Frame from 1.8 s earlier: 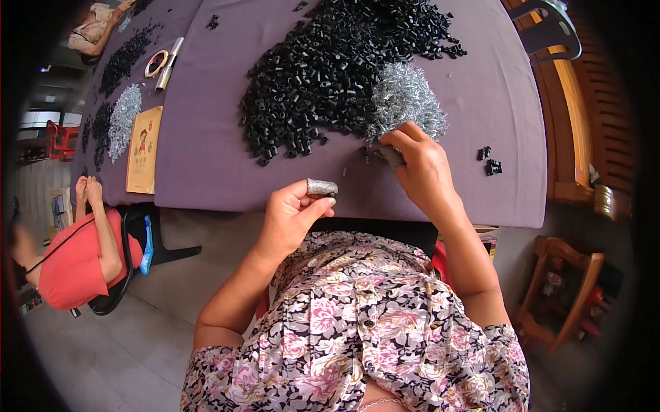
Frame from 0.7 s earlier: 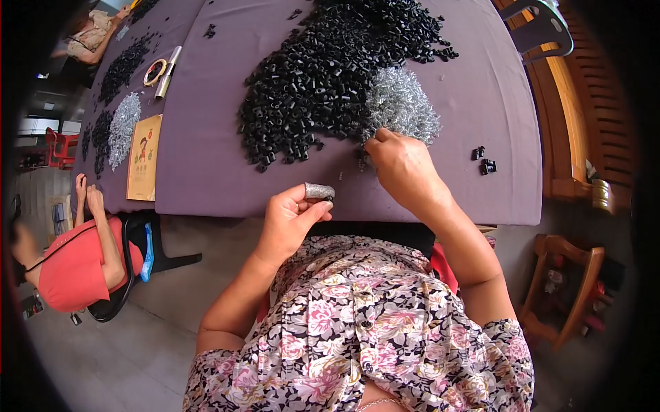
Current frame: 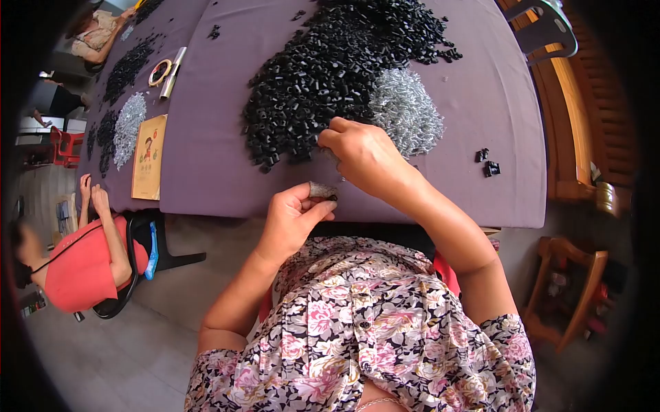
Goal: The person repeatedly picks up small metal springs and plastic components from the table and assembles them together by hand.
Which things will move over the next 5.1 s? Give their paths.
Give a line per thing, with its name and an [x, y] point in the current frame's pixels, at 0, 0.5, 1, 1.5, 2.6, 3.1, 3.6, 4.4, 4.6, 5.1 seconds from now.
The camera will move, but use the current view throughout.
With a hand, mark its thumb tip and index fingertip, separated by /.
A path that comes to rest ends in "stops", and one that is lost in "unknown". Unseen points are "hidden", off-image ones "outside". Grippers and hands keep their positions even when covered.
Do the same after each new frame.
small black plastic component: [332, 199] [325, 195] [346, 186] [363, 186] [365, 186] [371, 190] [372, 186] [372, 180] [375, 179] [380, 189]
left hand: [332, 204]/[334, 193] [324, 199]/[326, 190] [346, 193]/[350, 182] [356, 189]/[362, 182] [362, 196]/[366, 185] [365, 196]/[368, 185] [368, 191]/[371, 190] [363, 181]/[369, 178] [367, 184]/[373, 174] [373, 197]/[377, 189]
right hand: [340, 154]/[328, 144] [336, 155]/[329, 146] [357, 185]/[350, 172] [369, 190]/[363, 170] [381, 193]/[372, 174] [391, 199]/[375, 176] [390, 204]/[372, 182] [378, 186]/[379, 174] [384, 183]/[385, 173] [389, 196]/[392, 187]

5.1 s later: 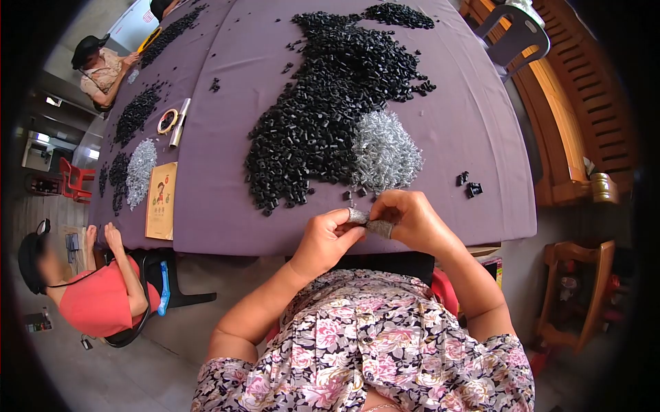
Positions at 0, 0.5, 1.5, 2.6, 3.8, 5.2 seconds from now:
small black plastic component: [366, 224] [364, 224] hidden hidden hidden [467, 178]
left hand: [361, 231]/[364, 223] [360, 230]/[362, 221] [361, 222]/[370, 216] [363, 226]/[374, 231] outside/[463, 410] [315, 197]/[310, 183]
right hand: [374, 228]/[375, 220] [372, 227]/[369, 216] [367, 237]/[361, 204] [373, 239]/[362, 215] [462, 193]/[456, 166] [352, 206]/[350, 195]

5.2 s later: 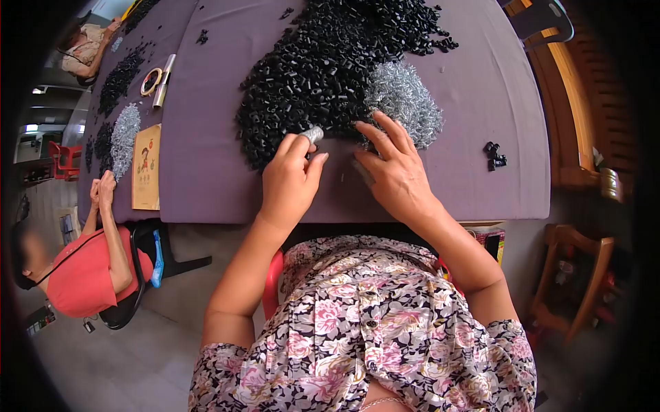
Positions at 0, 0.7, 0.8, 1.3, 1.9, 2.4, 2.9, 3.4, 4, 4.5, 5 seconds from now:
small black plastic component: hidden hidden hidden [349, 168] [349, 168] [352, 171] [352, 167] [384, 187] [381, 200] [370, 235] [324, 200]
left hand: [319, 155]/[314, 138] [327, 127]/[297, 91] [337, 137]/[307, 99] [343, 140]/[325, 115] [315, 143]/[297, 109] [349, 176]/[347, 169] [346, 170]/[346, 162] [377, 193]/[382, 178] [372, 206]/[376, 194] [367, 240]/[374, 231] [319, 203]/[322, 189]
right hand: [364, 167]/[362, 155] [426, 181]/[413, 158] [427, 180]/[413, 158] [427, 182]/[416, 158] [407, 189]/[394, 171] [412, 196]/[405, 182] [417, 180]/[419, 174] [400, 196]/[397, 175] [395, 208]/[387, 184] [375, 240]/[362, 215] [341, 182]/[332, 171]

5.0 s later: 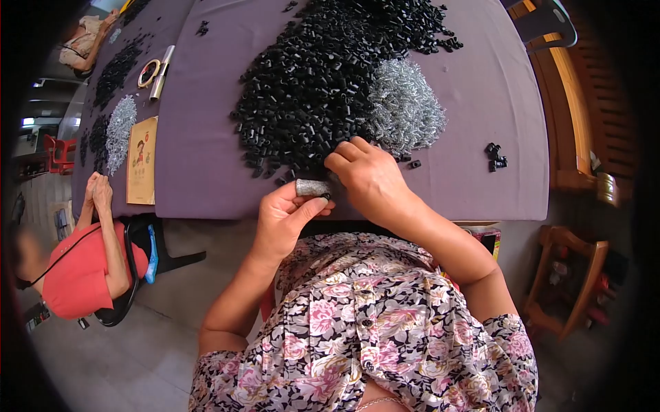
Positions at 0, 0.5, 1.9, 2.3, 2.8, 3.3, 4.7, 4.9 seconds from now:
small black plastic component: [326, 197] [335, 188] [412, 139] [401, 178] [408, 189] hidden hidden hidden
left hand: [320, 200]/[324, 186] [328, 189]/[334, 177] [411, 135]/[415, 132] [400, 182]/[406, 176] [399, 183]/[410, 176] [396, 148]/[411, 156] [318, 194]/[310, 178] [325, 182]/[325, 170]
right hand: [343, 180]/[335, 168] [364, 178]/[350, 161] [429, 140]/[427, 121] [418, 190]/[416, 169] [408, 198]/[408, 161] [404, 168]/[397, 136] [504, 160]/[500, 138] [487, 158]/[484, 138]

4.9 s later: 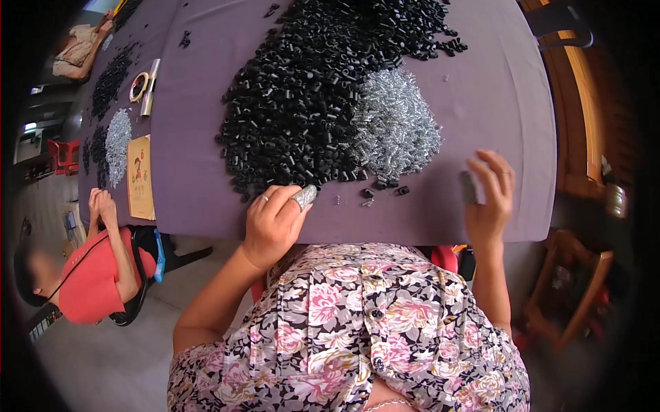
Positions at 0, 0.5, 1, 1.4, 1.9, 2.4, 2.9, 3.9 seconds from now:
small black plastic component: hidden hidden hidden [318, 206] [318, 206] [310, 219] [312, 218] [350, 234]
left hand: [305, 206]/[304, 197] [303, 212]/[302, 208] [316, 224]/[315, 217] [313, 231]/[306, 225] [307, 228]/[307, 217] [303, 225]/[304, 209] [306, 224]/[311, 208] [345, 240]/[351, 226]
right hand: [473, 181]/[471, 163] [380, 221]/[372, 208] [422, 215]/[415, 200] [411, 221]/[403, 207] [411, 228]/[408, 215] [345, 230]/[342, 219] [354, 235]/[347, 223] [364, 245]/[358, 226]

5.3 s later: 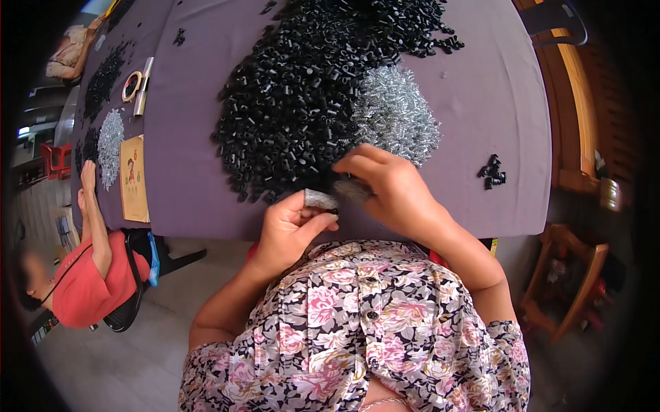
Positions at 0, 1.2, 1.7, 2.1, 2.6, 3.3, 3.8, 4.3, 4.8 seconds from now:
small black plastic component: [333, 211] [321, 200] [330, 201] [353, 200] [353, 202] [357, 198] [361, 199] [363, 198] hidden
left hand: [331, 216]/[334, 204] [315, 203]/[319, 189] [325, 206]/[329, 194] [347, 206]/[352, 193] [349, 206]/[354, 193] [358, 204]/[363, 194] [360, 206]/[362, 198] [359, 202]/[367, 193] [363, 198]/[375, 188]
right hand: [355, 189]/[345, 166] [340, 197]/[339, 187] [359, 206]/[350, 188] [366, 208]/[360, 194] [369, 208]/[361, 192] [365, 200]/[361, 197] [371, 200]/[365, 194] [381, 212]/[366, 192] [368, 211]/[360, 166]

